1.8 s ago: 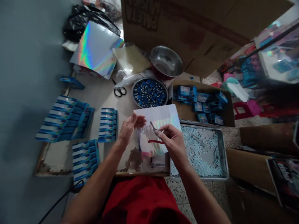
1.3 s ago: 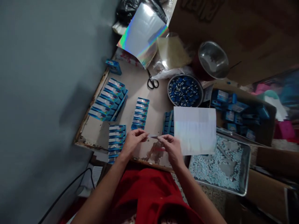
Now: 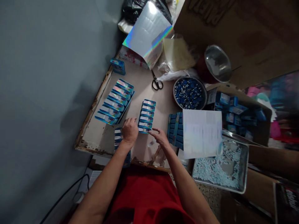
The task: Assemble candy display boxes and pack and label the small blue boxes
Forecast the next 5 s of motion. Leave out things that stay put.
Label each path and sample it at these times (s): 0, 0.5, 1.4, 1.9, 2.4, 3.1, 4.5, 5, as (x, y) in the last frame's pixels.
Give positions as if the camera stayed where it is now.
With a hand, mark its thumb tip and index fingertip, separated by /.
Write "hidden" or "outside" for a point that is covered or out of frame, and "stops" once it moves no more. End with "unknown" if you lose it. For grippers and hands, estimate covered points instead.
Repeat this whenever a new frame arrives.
holographic sticker sheet with cut strips: (202, 133) (202, 133) (225, 127) (235, 125) (235, 125) (235, 125) (235, 125) (240, 123)
holographic sticker strip: hidden hidden hidden (226, 128) (199, 120) (190, 114) stops
left hand: (136, 122)/(137, 119) (169, 131)/(164, 126) (200, 102)/(194, 99) (216, 118)/(211, 122) (201, 116)/(193, 120) (192, 111)/(184, 112) (184, 118)/(177, 115) (247, 125)/(245, 124)
right hand: (149, 132)/(152, 130) (180, 154)/(175, 150) unknown

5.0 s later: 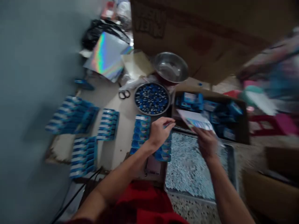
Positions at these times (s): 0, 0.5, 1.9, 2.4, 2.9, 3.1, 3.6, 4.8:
holographic sticker sheet with cut strips: (195, 121) (176, 138) (142, 133) (142, 133) (142, 133) (142, 133) (154, 135) (146, 134)
stack of small blue boxes: (84, 156) (84, 156) (87, 135) (101, 125) (77, 122) (80, 120) stops
stack of small blue boxes: (108, 124) (108, 124) (108, 124) (100, 124) (91, 124) (94, 123) stops
left hand: (176, 122)/(177, 120) (141, 107)/(140, 105) (80, 127)/(89, 122) (81, 128)/(89, 126) (69, 137)/(78, 134) (80, 149)/(84, 150) (150, 114)/(148, 110) (163, 109)/(164, 110)
right hand: (202, 136)/(194, 127) (189, 180)/(178, 171) unknown

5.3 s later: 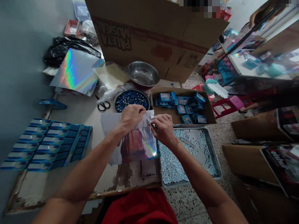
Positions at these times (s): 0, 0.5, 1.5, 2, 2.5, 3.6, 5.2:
holographic sticker sheet with cut strips: (132, 138) (135, 119) (133, 116) stops
holographic sticker strip: hidden (157, 127) (150, 160) (149, 156) stops
left hand: (144, 111)/(146, 111) (147, 97)/(149, 94) (144, 160)/(143, 161) (143, 156)/(142, 156) (143, 157)/(141, 151) (143, 149)/(141, 150) (153, 169)/(146, 151)
right hand: (151, 124)/(151, 125) (157, 125)/(160, 128) (155, 158)/(156, 162) (154, 154)/(155, 156) unknown

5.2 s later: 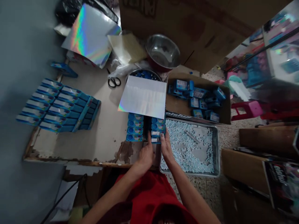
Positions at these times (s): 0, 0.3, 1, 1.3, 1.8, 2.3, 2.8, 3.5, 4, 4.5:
holographic sticker sheet with cut strips: (143, 96) (143, 96) (140, 97) (135, 106) (110, 106) (91, 151) (94, 168) (111, 156) (116, 153) (115, 155)
left hand: (155, 153)/(150, 135) (147, 155)/(150, 147) (128, 88)/(125, 77) (122, 99)/(121, 88) (85, 107)/(86, 104) (97, 133)/(101, 136) (91, 147)/(88, 148) (101, 144)/(102, 145) (100, 144)/(100, 146) unknown
right hand: (162, 135)/(165, 125) (168, 125)/(165, 124) (163, 95)/(166, 86) (158, 104)/(156, 95) (146, 116)/(145, 116) (113, 137)/(113, 135) (124, 157)/(128, 162) (112, 151)/(112, 145) (102, 153)/(100, 145) (99, 154)/(99, 152)

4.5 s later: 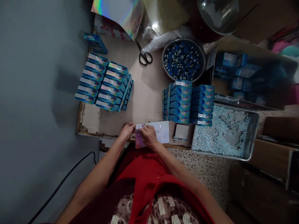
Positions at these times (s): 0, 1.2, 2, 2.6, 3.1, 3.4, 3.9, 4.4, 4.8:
holographic sticker sheet with cut strips: (153, 134) (153, 129) (153, 129) (153, 129) (153, 129) (153, 129) (153, 129) (145, 131) (151, 132)
holographic sticker strip: hidden (178, 95) (178, 91) (180, 88) stops
holographic sticker strip: hidden (183, 105) (184, 96) (187, 97) (180, 96) (179, 94) (178, 97) stops
right hand: (140, 133)/(139, 131) (187, 92)/(185, 96) (184, 88)/(192, 89) (189, 81)/(192, 89) (184, 97)/(191, 93) (184, 95)/(190, 90) (186, 95)/(189, 95) (152, 122)/(149, 121) (143, 126)/(141, 121)

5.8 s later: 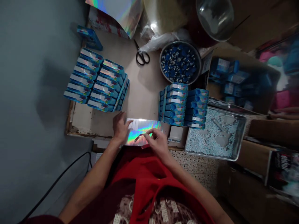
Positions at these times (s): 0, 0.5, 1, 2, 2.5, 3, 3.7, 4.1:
holographic sticker strip: (143, 134) (158, 123) (172, 109) (173, 107) (176, 106) stops
holographic sticker strip: hidden hidden hidden hidden (184, 117) (175, 114) stops
left hand: (133, 120)/(129, 115) (155, 122)/(152, 123) (170, 106)/(167, 108) (168, 105)/(160, 103) (181, 119)/(175, 118) (171, 114)/(166, 116) (168, 112)/(162, 112) (137, 122)/(136, 121)
right hand: (144, 135)/(145, 137) (160, 123)/(163, 129) (180, 107)/(180, 110) (180, 104)/(188, 107) (182, 99)/(188, 106) (180, 113)/(187, 110) (181, 112)/(185, 111) (160, 123)/(158, 121)

